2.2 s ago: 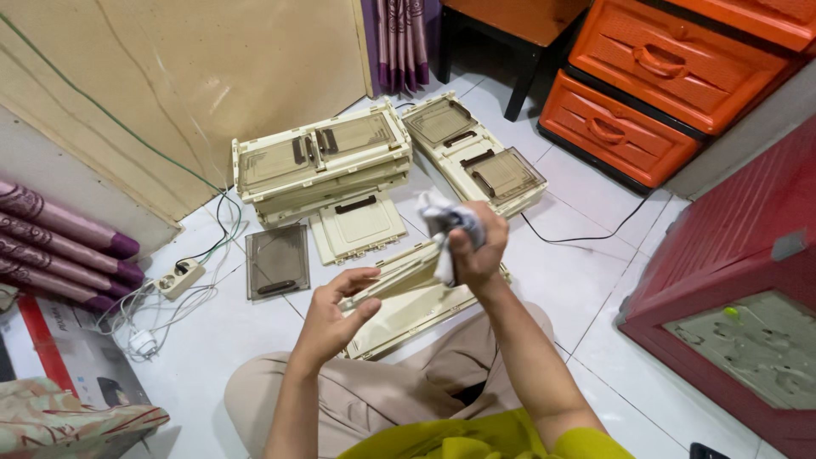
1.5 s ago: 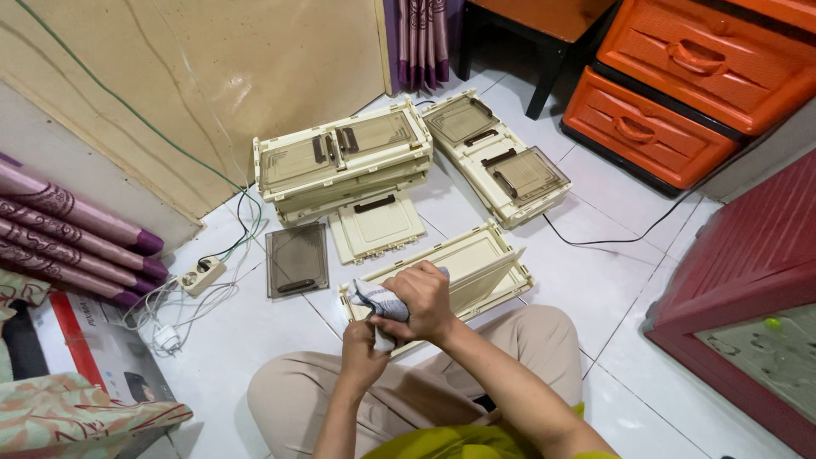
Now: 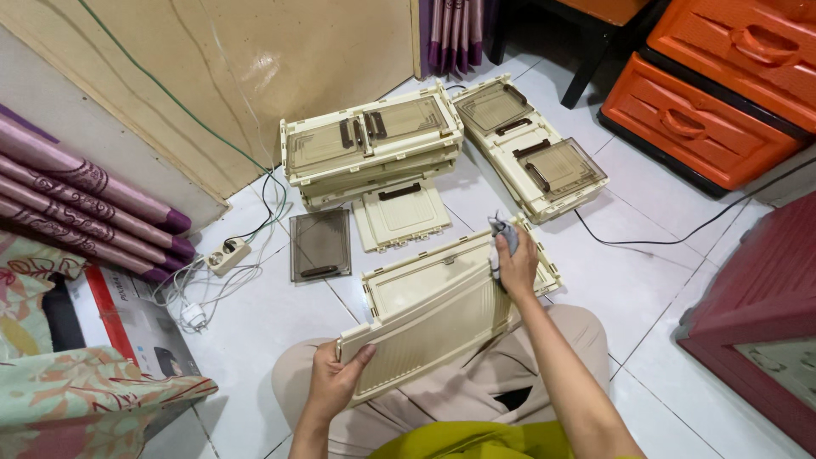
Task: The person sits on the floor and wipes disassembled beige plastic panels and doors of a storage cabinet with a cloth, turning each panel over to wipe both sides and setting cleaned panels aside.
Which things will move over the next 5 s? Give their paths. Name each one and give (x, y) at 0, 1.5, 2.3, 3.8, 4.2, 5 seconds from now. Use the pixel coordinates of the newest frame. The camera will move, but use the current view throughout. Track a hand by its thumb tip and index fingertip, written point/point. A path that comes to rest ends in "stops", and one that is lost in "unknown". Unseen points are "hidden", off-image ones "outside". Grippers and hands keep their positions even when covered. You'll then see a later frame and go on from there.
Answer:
beige ribbed plastic panel: (431, 326) (455, 338) (462, 330) (499, 328) stops
white and blue striped cloth: (502, 242) (547, 357) (510, 334) (450, 291) (492, 278) (457, 322)
left hand: (371, 348)/(374, 345) (373, 297)/(367, 288) (382, 280)/(373, 270) (397, 267)/(414, 263) (398, 266)/(420, 266) (401, 261)/(425, 264)
right hand: (495, 232)/(511, 222) (535, 381)/(528, 347) (496, 359)/(483, 322) (435, 319)/(422, 285) (439, 296)/(437, 285) (419, 357)/(416, 352)

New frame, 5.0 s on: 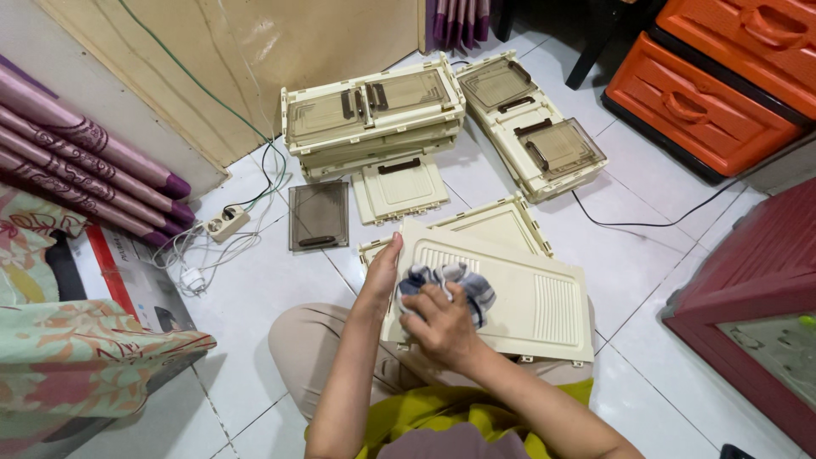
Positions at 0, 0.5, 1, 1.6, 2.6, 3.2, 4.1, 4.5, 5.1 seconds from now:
beige ribbed plastic panel: (491, 296) (492, 300) (479, 299) (483, 301) (470, 298) (476, 298) (481, 295) stops
white and blue striped cloth: (449, 291) (458, 242) (520, 262) (600, 289) (609, 352) (481, 329) (390, 270) (394, 295) (388, 242)
left hand: (396, 233)/(420, 237) (396, 245)/(420, 244) (410, 258)/(418, 250) (399, 259)/(403, 252) (374, 248)/(384, 246) (367, 253)/(390, 248) (342, 264)/(386, 244) (338, 258)/(388, 241) (384, 280)/(391, 245)
right hand: (410, 323)/(407, 319) (419, 261)/(416, 254) (487, 260)/(475, 255) (567, 273)/(559, 263) (565, 338)/(554, 330) (446, 336)/(433, 334) (373, 283)/(375, 236) (386, 316)/(379, 270) (381, 257)/(383, 209)

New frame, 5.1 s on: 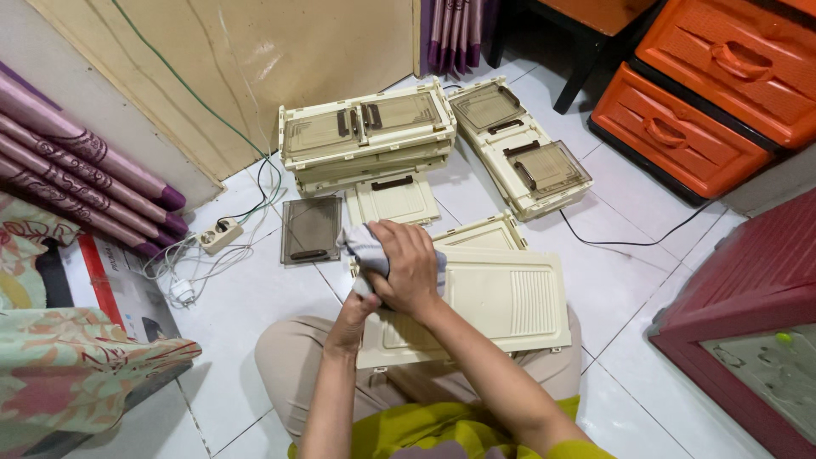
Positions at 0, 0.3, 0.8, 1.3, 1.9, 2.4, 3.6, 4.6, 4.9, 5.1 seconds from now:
beige ribbed plastic panel: (467, 305) (465, 303) (464, 300) (463, 298) (478, 294) (466, 296) (475, 290) (480, 290) (479, 300) (475, 298)
white and blue striped cloth: (377, 255) (415, 246) (538, 246) (484, 277) (434, 273) (552, 273) (426, 315) (386, 282) (390, 262) (393, 298)
left hand: (373, 293)/(381, 259) (386, 302)/(388, 272) (392, 299)/(399, 275) (387, 285)/(392, 263) (392, 285)/(400, 267) (390, 289)/(397, 271) (377, 255)/(392, 249) (359, 261)/(396, 249) (359, 267)/(387, 253) (374, 266)/(386, 256)
right hand: (370, 270)/(373, 223) (409, 241)/(420, 218) (533, 233)/(544, 232) (475, 295)/(487, 259) (421, 288)/(439, 245) (544, 259)/(566, 245) (412, 343)/(406, 301) (373, 314)/(384, 259) (381, 282)/(390, 234) (389, 326)/(386, 279)

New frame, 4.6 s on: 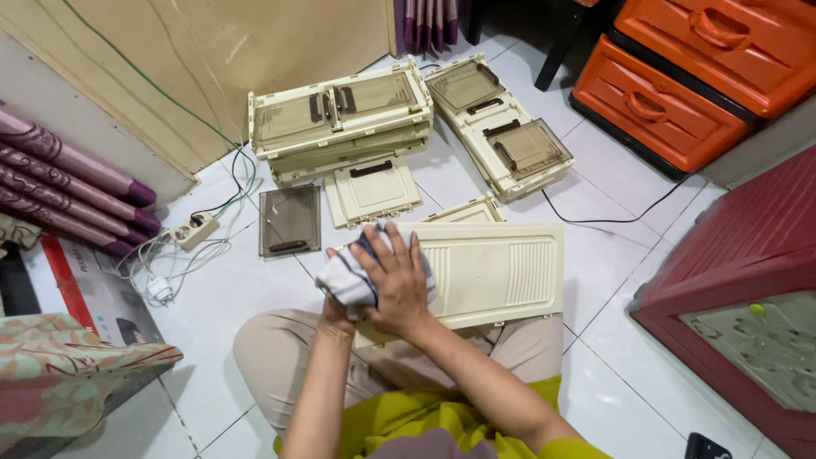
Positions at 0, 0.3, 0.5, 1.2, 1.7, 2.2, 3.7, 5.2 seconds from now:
beige ribbed plastic panel: (459, 275) (460, 285) (457, 283) (457, 285) (458, 287) (459, 287) (467, 297) (465, 308)
white and blue striped cloth: (362, 272) (366, 251) (372, 288) (511, 264) (450, 292) (382, 270) (460, 240) (452, 301)
left hand: (335, 252)/(373, 237) (337, 257)/(365, 242) (353, 256)/(365, 244) (374, 286)/(371, 245) (365, 264)/(371, 244) (347, 264)/(380, 257) (385, 294)/(388, 273) (382, 255)/(388, 251)
right hand: (351, 305)/(358, 249) (359, 272)/(364, 222) (369, 315)/(364, 268) (502, 265)/(519, 247) (442, 317)/(447, 270) (381, 295)/(373, 249) (451, 242)/(468, 224) (435, 323)/(447, 280)

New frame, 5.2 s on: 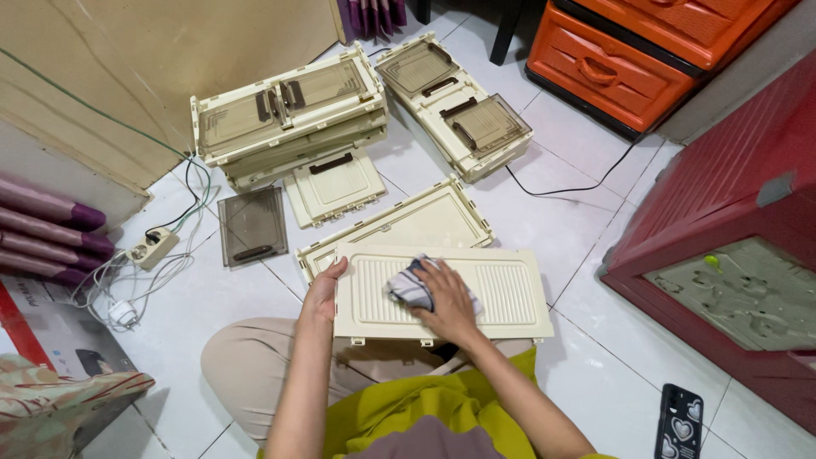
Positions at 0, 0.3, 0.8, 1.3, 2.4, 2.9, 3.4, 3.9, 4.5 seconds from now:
beige ribbed plastic panel: (439, 293) (439, 293) (471, 258) (444, 309) (452, 283) (442, 271) (431, 268) (430, 268) (440, 270)
white and blue striped cloth: (423, 288) (390, 311) (428, 255) (442, 196) (404, 230) (384, 288) (363, 282) (358, 264) (371, 267)
left hand: (348, 251)/(356, 246) (347, 253)/(360, 246) (335, 245)/(356, 236) (362, 277)/(372, 267) (333, 258)/(354, 247) (304, 254)/(346, 239) (288, 264)/(332, 247) (294, 261)/(332, 245) (322, 261)/(347, 248)
right hand: (409, 312)/(416, 268) (386, 355)/(377, 293) (443, 255)/(431, 234) (425, 215)/(463, 164) (381, 241)/(373, 221) (379, 316)/(350, 303) (347, 312)/(327, 301) (346, 286)/(327, 272) (355, 287)/(339, 274)

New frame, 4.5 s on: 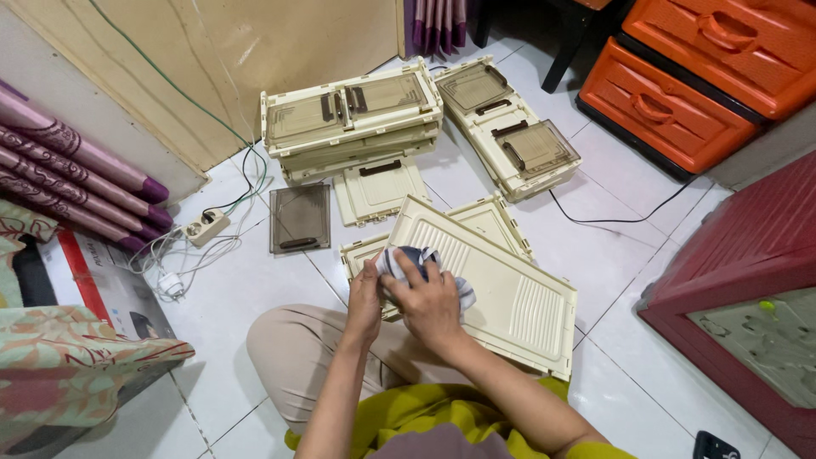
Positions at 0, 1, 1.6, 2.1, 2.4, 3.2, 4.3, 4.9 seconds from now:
beige ribbed plastic panel: (482, 283) (483, 298) (465, 297) (464, 285) (459, 289) (467, 286) (464, 281) (471, 280)
white and blue striped cloth: (418, 270) (429, 228) (391, 270) (431, 260) (476, 259) (433, 261) (463, 251) (411, 266)
left hand: (369, 259)/(392, 251) (407, 289)/(400, 258) (374, 285)/(378, 262) (388, 272)/(384, 256) (390, 274)/(386, 258) (389, 275)/(388, 263) (398, 274)/(398, 265) (390, 283)/(392, 271)
right hand: (400, 288)/(387, 273) (436, 248)/(436, 195) (390, 282)/(364, 256) (430, 275)/(410, 245) (470, 271)/(459, 240) (423, 276)/(420, 248) (465, 269)/(459, 236) (408, 279)/(395, 250)

